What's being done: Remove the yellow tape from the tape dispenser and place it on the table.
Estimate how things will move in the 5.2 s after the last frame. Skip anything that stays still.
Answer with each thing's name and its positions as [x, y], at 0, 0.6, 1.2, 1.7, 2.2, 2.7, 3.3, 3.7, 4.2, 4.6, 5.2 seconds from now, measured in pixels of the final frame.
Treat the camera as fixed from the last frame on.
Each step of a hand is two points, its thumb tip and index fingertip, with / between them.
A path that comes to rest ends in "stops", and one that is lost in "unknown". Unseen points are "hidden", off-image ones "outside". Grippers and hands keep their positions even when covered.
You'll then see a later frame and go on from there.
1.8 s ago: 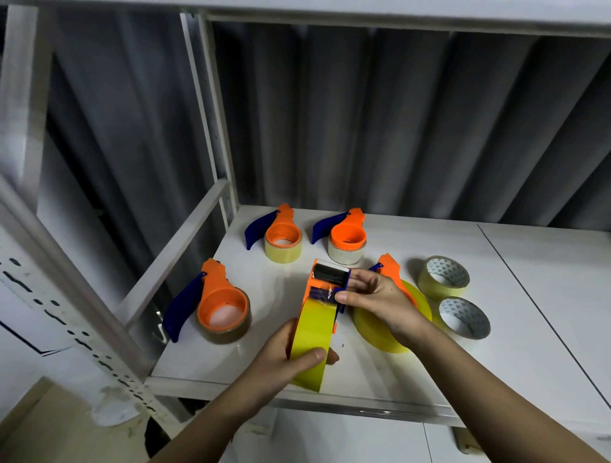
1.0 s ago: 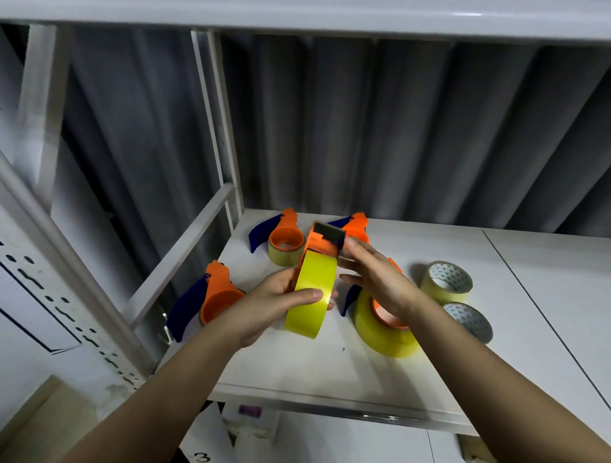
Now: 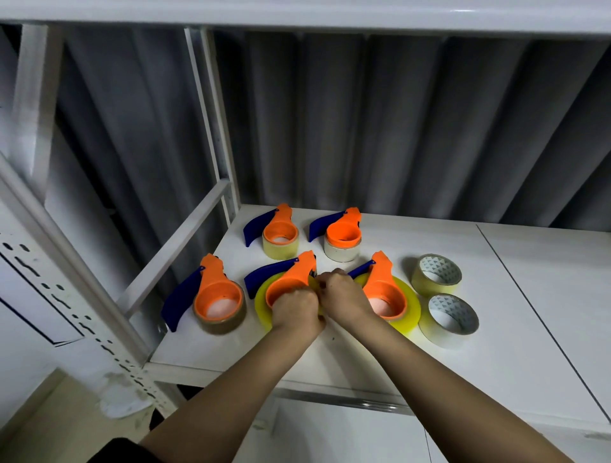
orange tape dispenser with yellow roll: [288, 282] [289, 285] [293, 302] stops
orange and blue tape dispenser: [211, 292] [211, 292] [211, 292] [204, 284] [197, 235] [309, 230] [363, 207] [355, 197] [351, 187] stops
brown tape roll: [221, 318] [221, 318] [221, 318] [207, 277] [193, 240] [282, 231] [359, 234] [351, 222] [343, 213] stops
left hand: [317, 308]/[310, 297] [315, 303]/[312, 298] [276, 274]/[271, 268] [236, 302]/[229, 300] [222, 238]/[231, 244] [287, 218]/[317, 219] [332, 215]/[377, 225] [336, 207]/[368, 216] [331, 198]/[352, 205] [330, 194]/[348, 201] [330, 197]/[347, 201]
right hand: [319, 285]/[315, 285] [319, 291]/[316, 289] [307, 268]/[300, 263] [242, 281]/[241, 282] [227, 243]/[230, 227] [292, 252]/[320, 211] [343, 256]/[369, 209] [345, 243]/[367, 202] [342, 229]/[365, 191] [336, 227]/[363, 188] [335, 225]/[369, 187]

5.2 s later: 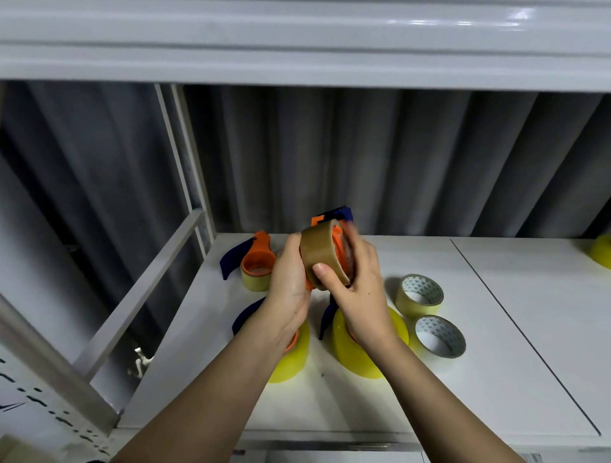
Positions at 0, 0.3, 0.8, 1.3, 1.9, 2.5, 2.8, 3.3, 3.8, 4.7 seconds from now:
orange and blue tape dispenser: [331, 221] [335, 221] [335, 216] [321, 231] [327, 220] [300, 257] [308, 245] [364, 242] [371, 237] [348, 239]
brown tape roll: [325, 253] [331, 251] [335, 249] [330, 259] [338, 258] [330, 254] [374, 245] [410, 236] [394, 248] [398, 266]
left hand: [309, 230]/[327, 234] [318, 229]/[335, 234] [313, 225]/[332, 232] [314, 229]/[325, 238] [316, 223]/[332, 236] [296, 224]/[304, 235] [301, 209]/[313, 233] [356, 236]/[369, 231] [362, 231]/[374, 226] [341, 232]/[345, 227]
right hand: [318, 262]/[348, 218] [333, 255]/[348, 221] [324, 255]/[368, 209] [318, 262]/[332, 224] [339, 248]/[332, 240] [321, 283]/[336, 221] [355, 259]/[386, 210] [395, 234]/[421, 213] [378, 250]/[403, 232] [377, 218]/[380, 211]

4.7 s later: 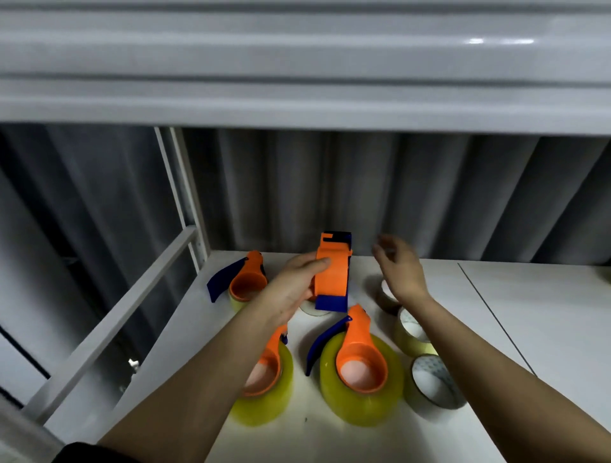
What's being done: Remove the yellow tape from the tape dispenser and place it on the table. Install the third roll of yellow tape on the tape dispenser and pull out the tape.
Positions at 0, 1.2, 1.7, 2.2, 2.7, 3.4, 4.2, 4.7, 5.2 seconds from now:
orange and blue tape dispenser: [333, 271] [178, 359] [187, 380] [184, 370] stops
left hand: [329, 260]/[334, 254] [155, 335]/[161, 329] [166, 371]/[172, 370] [158, 338]/[154, 328] [306, 298]/[300, 281] [525, 310]/[506, 286] outside/[604, 291] outside outside
right hand: [372, 244]/[376, 235] [160, 347]/[178, 318] [173, 379]/[188, 340] [179, 359]/[193, 330] [334, 296]/[346, 277] [581, 317]/[580, 298] outside outside outside

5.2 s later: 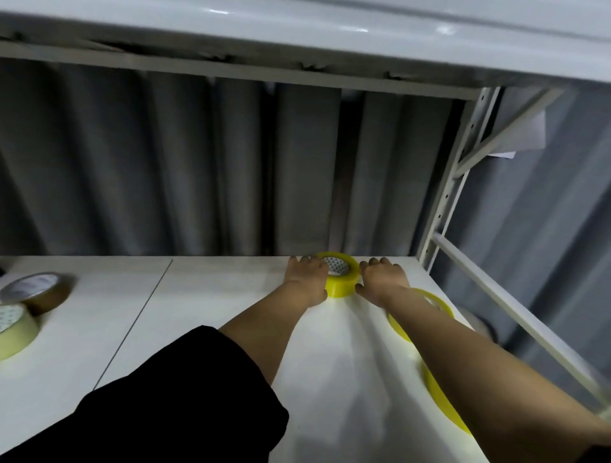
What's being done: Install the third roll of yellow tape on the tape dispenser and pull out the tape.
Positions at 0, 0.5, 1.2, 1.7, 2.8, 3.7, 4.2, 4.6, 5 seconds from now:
yellow tape roll: [337, 273] [332, 269] [338, 278] [316, 283] [114, 314] outside outside outside outside
left hand: [323, 283]/[322, 259] [338, 288]/[340, 262] [343, 282]/[335, 277] [311, 279]/[313, 276] [40, 323]/[69, 302] outside outside outside outside
right hand: [356, 280]/[363, 264] [358, 282]/[363, 270] [349, 265]/[339, 277] [322, 279]/[314, 273] [60, 301]/[62, 301] outside outside outside outside

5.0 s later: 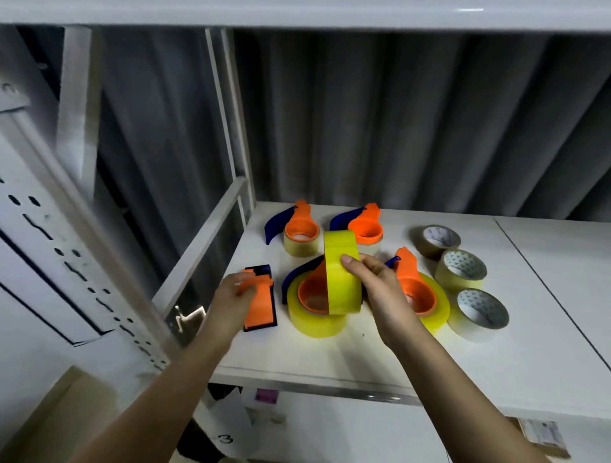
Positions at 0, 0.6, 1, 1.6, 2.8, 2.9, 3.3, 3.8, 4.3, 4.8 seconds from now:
orange and blue tape dispenser: [258, 299] [257, 256] [312, 242] [320, 220] [335, 201] [337, 205] [348, 208] [349, 199] [349, 203] [346, 206]
yellow tape roll: [342, 272] [330, 266] [341, 254] [345, 243] [334, 243] [334, 247] [347, 248] [333, 242] [328, 248] [325, 254]
left hand: [255, 280]/[254, 272] [253, 245]/[256, 232] [313, 232]/[312, 217] [326, 233]/[330, 205] [330, 242]/[326, 197] [331, 244]/[331, 203] [344, 243]/[337, 215] [339, 225]/[344, 234] [325, 232]/[344, 231] [324, 239]/[338, 240]
right hand: [341, 256]/[333, 259] [349, 241]/[337, 256] [359, 227]/[339, 227] [367, 219]/[329, 216] [330, 255]/[345, 210] [332, 260]/[346, 213] [338, 245]/[354, 219] [321, 243]/[356, 208] [328, 242]/[343, 219] [338, 235]/[348, 239]

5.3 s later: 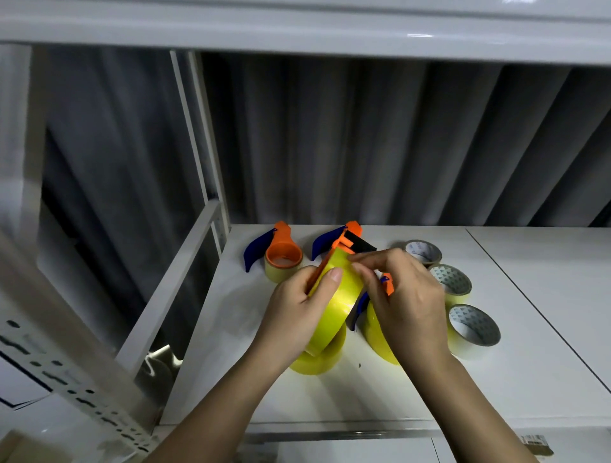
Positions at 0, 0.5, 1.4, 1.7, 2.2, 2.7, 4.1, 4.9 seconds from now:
orange and blue tape dispenser: [347, 246] [354, 245] [345, 335] [343, 335] [346, 302] [348, 274] [360, 281] [362, 285]
yellow tape roll: [332, 301] [332, 302] [323, 330] [321, 331] [323, 328] [321, 337] [316, 324] [309, 326]
left hand: [345, 267]/[334, 291] [339, 276]/[342, 293] [342, 282]/[347, 291] [338, 282]/[345, 295] [348, 287]/[349, 290] [335, 294]/[331, 309] [333, 294]/[317, 303] [328, 284]/[312, 299]
right hand: [361, 258]/[364, 266] [367, 242]/[378, 248] [362, 268]/[349, 270] [367, 260]/[346, 270] [341, 276]/[348, 254] [336, 281]/[346, 291] [394, 240]/[402, 250] [412, 270]/[374, 268]

